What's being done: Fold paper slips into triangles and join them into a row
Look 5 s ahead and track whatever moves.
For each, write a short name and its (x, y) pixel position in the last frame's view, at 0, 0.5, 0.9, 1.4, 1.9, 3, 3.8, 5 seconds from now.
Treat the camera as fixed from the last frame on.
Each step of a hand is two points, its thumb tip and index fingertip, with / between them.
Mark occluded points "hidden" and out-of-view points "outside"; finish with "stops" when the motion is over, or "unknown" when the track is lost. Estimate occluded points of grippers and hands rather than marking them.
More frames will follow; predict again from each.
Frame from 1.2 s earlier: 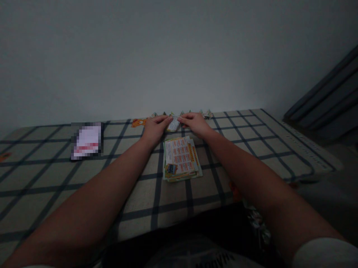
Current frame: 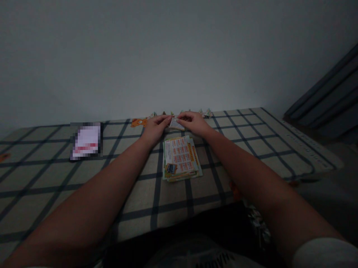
left hand: (173, 118)/(174, 118) (174, 121)/(175, 118) (173, 122)/(175, 121) (174, 121)/(175, 121) (173, 120)/(174, 121) (177, 124)/(176, 127) (175, 122)/(173, 129) (174, 120)/(172, 126)

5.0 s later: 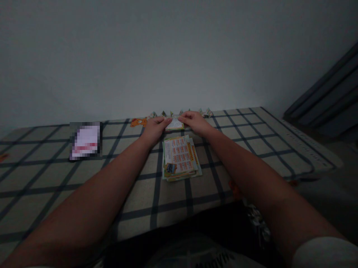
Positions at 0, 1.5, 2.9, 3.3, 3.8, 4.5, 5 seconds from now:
left hand: (173, 119)/(172, 125) (175, 124)/(174, 125) (174, 123)/(172, 125) (174, 121)/(171, 124) (174, 120)/(172, 123) (168, 114)/(169, 121) (172, 118)/(174, 120)

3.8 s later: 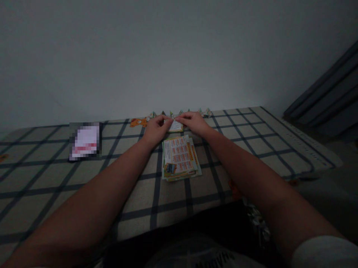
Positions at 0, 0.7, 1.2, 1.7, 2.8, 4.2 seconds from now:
left hand: (174, 120)/(171, 123) (167, 114)/(169, 121) (172, 118)/(173, 120) stops
right hand: (176, 119)/(175, 121) (177, 119)/(177, 122) (179, 116)/(179, 119) (178, 118)/(178, 119) (175, 127)/(177, 125) (179, 119)/(181, 121)

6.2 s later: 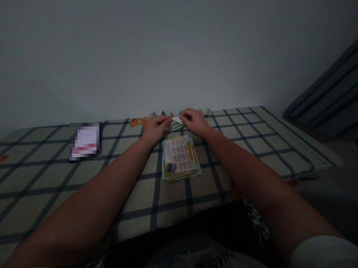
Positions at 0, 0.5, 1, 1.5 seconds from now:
left hand: (172, 119)/(174, 116) (170, 119)/(171, 125) (174, 123)/(175, 124) (175, 124)/(176, 124)

